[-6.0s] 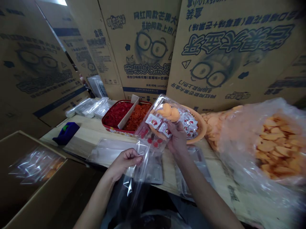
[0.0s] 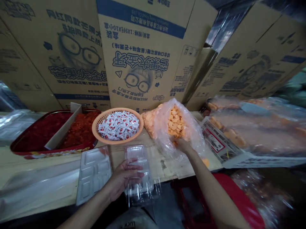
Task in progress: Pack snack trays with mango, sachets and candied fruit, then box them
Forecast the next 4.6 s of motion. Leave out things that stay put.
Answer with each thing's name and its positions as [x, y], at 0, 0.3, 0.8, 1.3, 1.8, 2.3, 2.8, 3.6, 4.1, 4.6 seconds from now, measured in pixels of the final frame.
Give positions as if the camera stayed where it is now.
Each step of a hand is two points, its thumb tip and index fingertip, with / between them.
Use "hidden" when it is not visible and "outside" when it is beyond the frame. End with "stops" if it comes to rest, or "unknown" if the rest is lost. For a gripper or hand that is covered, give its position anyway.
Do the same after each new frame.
clear compartment tray: [138, 173] [139, 173] [140, 170] [137, 170] [124, 177] [98, 184] [82, 179] [77, 173] [73, 176] [64, 180]
orange mango slice: hidden [179, 133] [148, 157] [137, 156] [119, 156] [95, 162] [73, 163] [62, 157] [57, 159] [46, 165]
orange mango slice: hidden hidden hidden hidden [159, 121] [105, 160] [84, 157] [72, 150] [67, 153] [57, 157]
white and red sachet: hidden hidden hidden hidden hidden hidden hidden [74, 156] [67, 169] [47, 182]
white and red sachet: hidden hidden hidden hidden hidden hidden hidden [84, 155] [78, 161] [71, 164]
left hand: [140, 171]/[137, 161] [144, 170]/[141, 160] [150, 174]/[147, 161] [137, 175]/[137, 164] [117, 178]/[119, 166] [94, 185]/[98, 170] [71, 188]/[77, 170] [63, 184]/[68, 163] [58, 187]/[62, 166] [46, 196]/[51, 172]

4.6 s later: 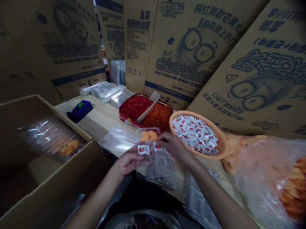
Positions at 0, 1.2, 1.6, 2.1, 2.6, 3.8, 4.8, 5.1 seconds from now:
clear compartment tray: [154, 157] [124, 135] [121, 123] stops
orange mango slice: [145, 136] [112, 125] [110, 116] stops
orange mango slice: [153, 135] [119, 122] [115, 112] stops
white and red sachet: [143, 149] [116, 135] [115, 123] stops
white and red sachet: [159, 147] [126, 129] [123, 117] stops
red candied fruit piece: hidden hidden hidden [128, 117] [128, 117] [120, 131] stops
left hand: [142, 160]/[146, 143] [116, 138]/[113, 129] [117, 126]/[112, 119] [117, 124]/[113, 116] stops
right hand: [158, 142]/[158, 144] [138, 116]/[134, 115] [136, 114]/[135, 115] [132, 116]/[130, 117] [131, 116]/[129, 116] [136, 115]/[135, 116] [137, 117]/[136, 118] [139, 114]/[138, 114]

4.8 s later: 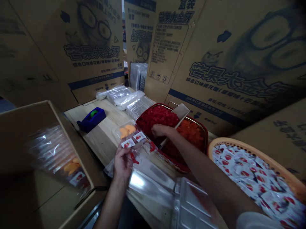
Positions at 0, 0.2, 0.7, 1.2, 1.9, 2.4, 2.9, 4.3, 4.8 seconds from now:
clear compartment tray: [136, 144] [136, 144] [136, 144] [136, 144] [136, 157] [152, 183] [146, 205] [159, 225] outside
orange mango slice: [124, 132] [124, 132] [124, 132] [124, 132] [123, 143] [138, 163] [133, 177] [152, 189] hidden
orange mango slice: [131, 128] [131, 129] [131, 129] [131, 129] [132, 138] [150, 158] [148, 174] [164, 191] hidden
white and red sachet: [128, 144] [128, 143] [128, 143] [128, 144] [128, 156] [139, 180] [129, 202] [146, 217] outside
white and red sachet: [139, 137] [139, 137] [139, 136] [140, 137] [142, 149] [159, 175] [154, 196] [171, 217] hidden
red candied fruit piece: [134, 158] [134, 158] [134, 157] [135, 158] [136, 176] [142, 211] outside outside outside
red candied fruit piece: [153, 146] [152, 146] [152, 146] [152, 147] [164, 172] [177, 201] outside outside hidden
red candied fruit piece: hidden hidden hidden hidden [149, 165] [157, 202] outside outside hidden
clear plastic tray lid: [197, 205] [197, 205] [197, 205] [197, 205] [197, 205] [197, 205] outside outside outside
left hand: [130, 148]/[125, 136] [130, 148]/[125, 136] [131, 148]/[125, 136] [131, 148]/[126, 136] [132, 164]/[127, 149] [141, 194]/[143, 173] [128, 221]/[137, 190] [141, 205]/[152, 199] outside/[165, 228]
right hand: [155, 136]/[154, 135] [158, 131]/[157, 130] [154, 130]/[152, 132] [155, 135]/[153, 133] [151, 171]/[151, 168] [199, 195]/[190, 183] [194, 195]/[187, 179] [186, 186]/[175, 184] [155, 179]/[156, 172]

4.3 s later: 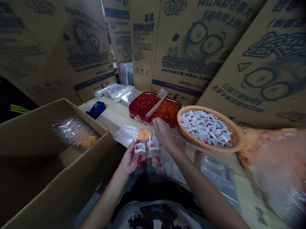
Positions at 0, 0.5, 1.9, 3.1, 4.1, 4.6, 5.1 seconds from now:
clear compartment tray: [147, 149] [153, 158] [191, 164] [198, 166] hidden hidden hidden
orange mango slice: [142, 135] hidden [194, 140] [203, 142] hidden hidden hidden
orange mango slice: [149, 134] hidden [206, 144] [216, 148] hidden hidden hidden
white and red sachet: [140, 148] [149, 153] [184, 152] [192, 154] hidden hidden hidden
white and red sachet: [153, 145] hidden [204, 161] [212, 166] hidden hidden hidden
red candied fruit piece: [140, 163] [148, 171] [177, 166] [182, 168] hidden hidden hidden
red candied fruit piece: [158, 162] hidden [203, 185] [209, 190] hidden hidden hidden
red candied fruit piece: [148, 161] hidden [189, 174] [195, 178] hidden hidden hidden
clear plastic tray lid: [165, 153] [155, 157] [189, 162] [194, 163] hidden hidden hidden
clear plastic sleeve: [128, 135] [128, 135] [140, 137] [139, 136] [173, 152] [170, 160] [166, 167]
left hand: [136, 142]/[143, 141] [150, 159]/[149, 147] [151, 130]/[150, 131] [151, 130]/[149, 128] [167, 162]/[164, 153] unknown
right hand: [155, 121]/[152, 125] [142, 128]/[144, 127] [204, 152]/[202, 149] [215, 158]/[213, 154] unknown

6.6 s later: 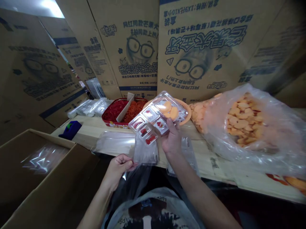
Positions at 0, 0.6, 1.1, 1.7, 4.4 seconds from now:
clear compartment tray: [155, 119] [158, 118] [150, 128] [142, 138] [64, 162]
orange mango slice: [165, 107] [168, 107] [159, 111] [141, 122] [60, 161]
orange mango slice: [173, 113] [175, 114] [167, 117] [150, 122] [67, 154]
white and red sachet: [150, 114] [152, 113] [144, 120] [134, 135] [67, 168]
white and red sachet: [161, 125] [161, 125] [156, 131] [149, 138] [74, 158]
red candied fruit piece: [138, 124] [139, 122] [134, 130] [131, 151] hidden
red candied fruit piece: [151, 139] [150, 137] [147, 146] [149, 154] hidden
red candied fruit piece: [144, 132] [144, 129] [139, 138] [139, 153] hidden
clear plastic tray lid: [155, 118] [158, 117] [150, 127] [142, 136] [64, 161]
clear plastic sleeve: [136, 177] [136, 177] [133, 169] [127, 177] [47, 158]
left hand: [134, 161]/[130, 163] [136, 160]/[133, 162] [130, 155]/[127, 158] [130, 148]/[130, 148] [45, 158]/[49, 157]
right hand: [168, 119]/[170, 116] [169, 120]/[172, 116] [163, 125]/[165, 121] [150, 129]/[149, 124] unknown

